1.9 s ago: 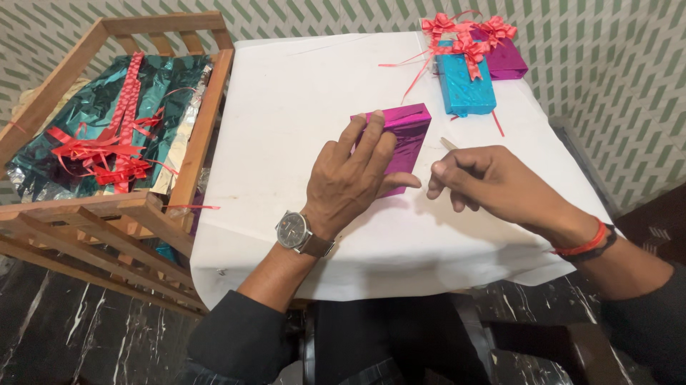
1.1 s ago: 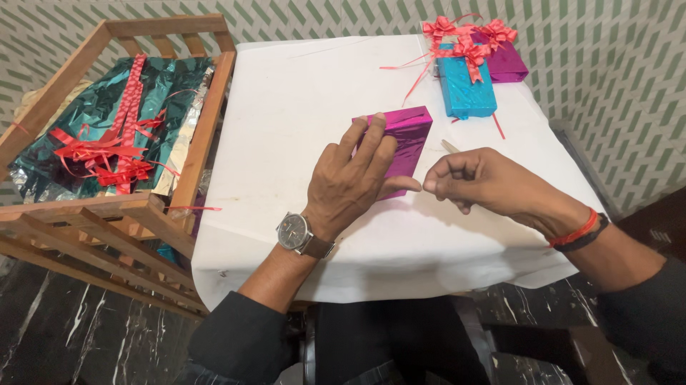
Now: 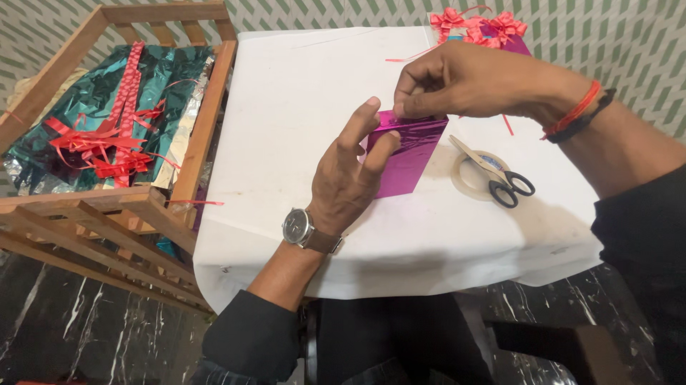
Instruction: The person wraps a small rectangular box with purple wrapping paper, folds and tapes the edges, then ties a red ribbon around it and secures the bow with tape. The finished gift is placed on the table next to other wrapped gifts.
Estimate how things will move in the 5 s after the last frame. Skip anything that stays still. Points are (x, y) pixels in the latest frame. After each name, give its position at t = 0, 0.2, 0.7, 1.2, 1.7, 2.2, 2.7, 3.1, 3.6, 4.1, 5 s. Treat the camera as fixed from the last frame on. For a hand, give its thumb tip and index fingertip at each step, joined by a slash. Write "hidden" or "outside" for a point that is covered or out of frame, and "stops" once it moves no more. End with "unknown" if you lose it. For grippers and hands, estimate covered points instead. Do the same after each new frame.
purple foil-wrapped box: (407, 153) (404, 154) (402, 154) (403, 157) (402, 155) (402, 154) (403, 154) (396, 151) (402, 146) (403, 124) (377, 112)
left hand: (383, 140)/(394, 134) (394, 141)/(379, 129) (392, 140)/(377, 127) (391, 142)/(376, 128) (393, 143)/(380, 128) (394, 143)/(389, 121) (395, 145)/(390, 126) (388, 143)/(379, 126) (395, 147)/(379, 126) (389, 132)/(355, 92) (393, 134)/(350, 79)
right hand: (404, 111)/(405, 115) (400, 119)/(403, 121) (396, 116)/(401, 120) (393, 119)/(406, 122) (389, 120)/(409, 117) (398, 119)/(412, 112) (393, 128)/(408, 98) (465, 114)/(470, 86) (407, 176)/(402, 148) (402, 153)/(416, 135) (393, 165)/(398, 127)

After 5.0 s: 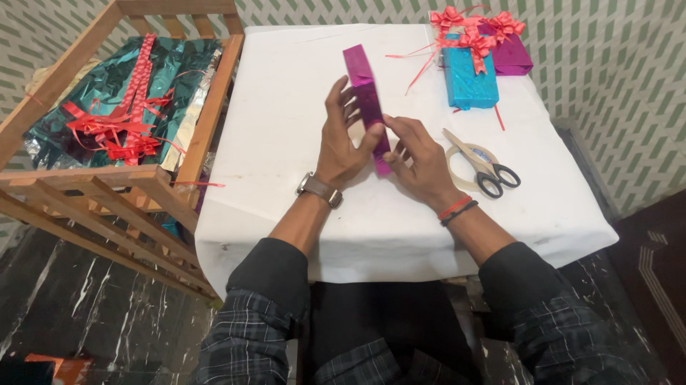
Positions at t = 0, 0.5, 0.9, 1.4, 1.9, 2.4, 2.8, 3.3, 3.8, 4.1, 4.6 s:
left hand: (383, 125)/(343, 74) (327, 96)/(353, 95) (339, 96)/(341, 101) (345, 110)/(350, 101) (349, 104)/(350, 88) (361, 110)/(345, 87) (354, 102)/(357, 95) (352, 108)/(351, 93) (357, 107)/(346, 89) (348, 102)/(347, 88) (340, 105)/(353, 92)
right hand: (382, 154)/(388, 120) (371, 172)/(381, 117) (382, 149)/(397, 117) (378, 155)/(406, 105) (368, 167)/(387, 122) (366, 176)/(384, 119) (368, 175)/(394, 106) (387, 154)/(418, 99) (367, 181)/(370, 128) (362, 185)/(385, 111) (378, 165)/(391, 117)

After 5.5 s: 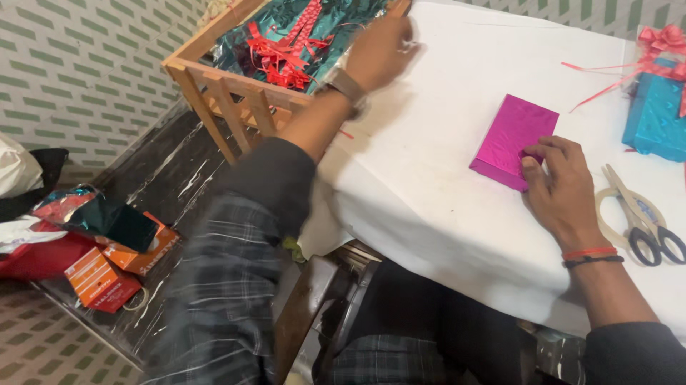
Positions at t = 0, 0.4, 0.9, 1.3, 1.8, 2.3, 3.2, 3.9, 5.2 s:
purple foil-wrapped box: (514, 141) (512, 138) (513, 137) (513, 137) (512, 138) (510, 136) (516, 135) (539, 141) (546, 148)
red ribbon pull bow: (272, 53) (272, 53) (278, 61) (270, 47) (261, 41) (266, 36) outside (565, 63) (584, 111)
left hand: (418, 48)/(405, 42) (272, 66)/(270, 52) (266, 78)/(263, 71) (267, 46)/(262, 43) (253, 46)/(245, 37) (270, 60)/(251, 45) outside (535, 73)/(546, 42) (536, 114)/(554, 105)
right hand: (526, 162)/(529, 152) (521, 161)/(528, 154) (520, 164)/(526, 150) (521, 164)/(528, 152) (522, 167)/(529, 152) (520, 166)/(529, 151) (524, 160)/(531, 148) (554, 161)/(554, 152) (575, 125)/(583, 116)

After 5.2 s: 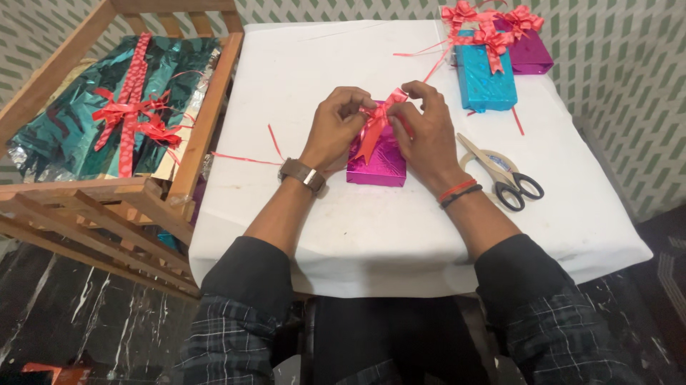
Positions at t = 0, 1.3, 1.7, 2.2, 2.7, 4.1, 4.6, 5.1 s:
red ribbon pull bow: (382, 112) (380, 112) (379, 111) (380, 107) (367, 101) (366, 102) (364, 92) (368, 95)
left hand: (362, 118)/(372, 106) (376, 118)/(372, 92) (375, 118)/(374, 94) (368, 113)/(368, 92) (357, 108)/(354, 87) (355, 106)/(353, 88) (357, 102)/(350, 93) (357, 106)/(351, 99)
right hand: (392, 120)/(393, 111) (387, 121)/(390, 113) (389, 121)/(390, 115) (420, 99)/(421, 98) (420, 99)/(427, 95) (457, 98)/(458, 95) (609, 104)/(644, 75) (439, 88)/(467, 49)

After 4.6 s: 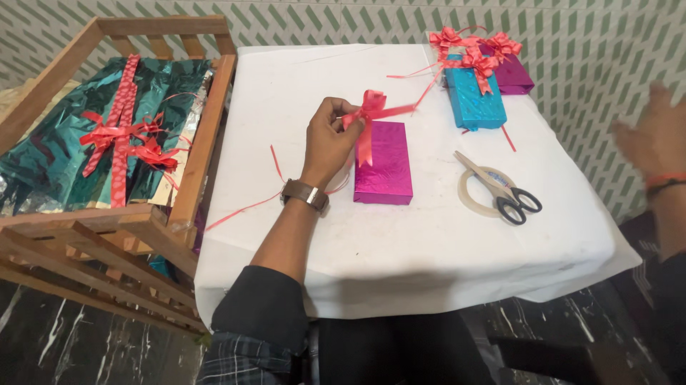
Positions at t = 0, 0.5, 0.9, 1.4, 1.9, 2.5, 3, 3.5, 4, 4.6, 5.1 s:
red ribbon pull bow: (370, 110) (374, 113) (401, 126) (402, 118) (394, 115) (392, 131) (392, 133) (391, 134) (391, 129) (381, 113) (387, 118)
left hand: (363, 120)/(356, 111) (363, 124)/(357, 117) (378, 134)/(380, 126) (396, 139)/(391, 126) (393, 129)/(390, 125) (382, 126)/(383, 119) (381, 131)/(387, 123) (382, 129)/(388, 119) (378, 126)/(379, 122) (364, 115)/(365, 113) (372, 123)/(375, 118)
right hand: (599, 117)/(630, 91) (446, 105)/(473, 69) (438, 109)/(424, 101) (410, 129)/(411, 110) (407, 135)/(406, 113) (404, 138)/(411, 112) (405, 136)/(410, 126) (402, 138)/(406, 130) (405, 133)/(408, 128) (408, 132)/(412, 118) (405, 135)/(406, 125)

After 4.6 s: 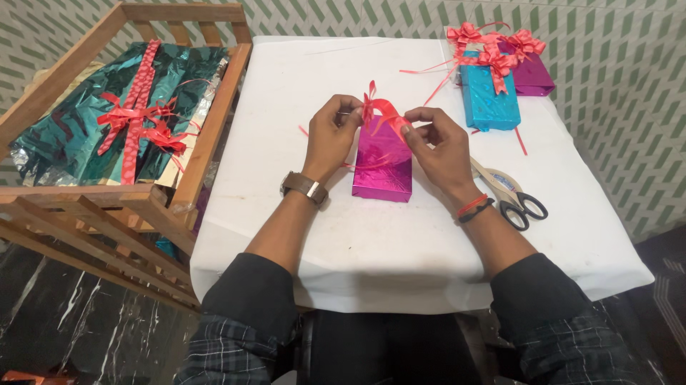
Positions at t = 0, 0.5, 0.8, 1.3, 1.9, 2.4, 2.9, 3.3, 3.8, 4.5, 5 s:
red ribbon pull bow: (377, 109) (383, 115) (386, 118) (363, 99) (361, 97) (368, 95) (369, 95) (360, 104) (358, 120) (381, 127) (342, 131)
left hand: (361, 111)/(363, 109) (367, 119)/(371, 114) (369, 123)/(373, 120) (334, 98)/(336, 95) (306, 91)/(307, 89) (300, 91)/(301, 89) (277, 92)/(278, 91) (256, 93)/(245, 89) (261, 111)/(250, 103) (382, 138)/(384, 117) (381, 142)/(387, 129)
right hand: (403, 130)/(408, 116) (400, 133)/(403, 123) (401, 131)/(403, 123) (416, 121)/(420, 116) (431, 113)/(436, 111) (454, 107)/(456, 104) (472, 106)/(472, 104) (446, 118)/(452, 106) (444, 123)/(459, 110) (432, 120)/(428, 121) (396, 145)/(406, 111)

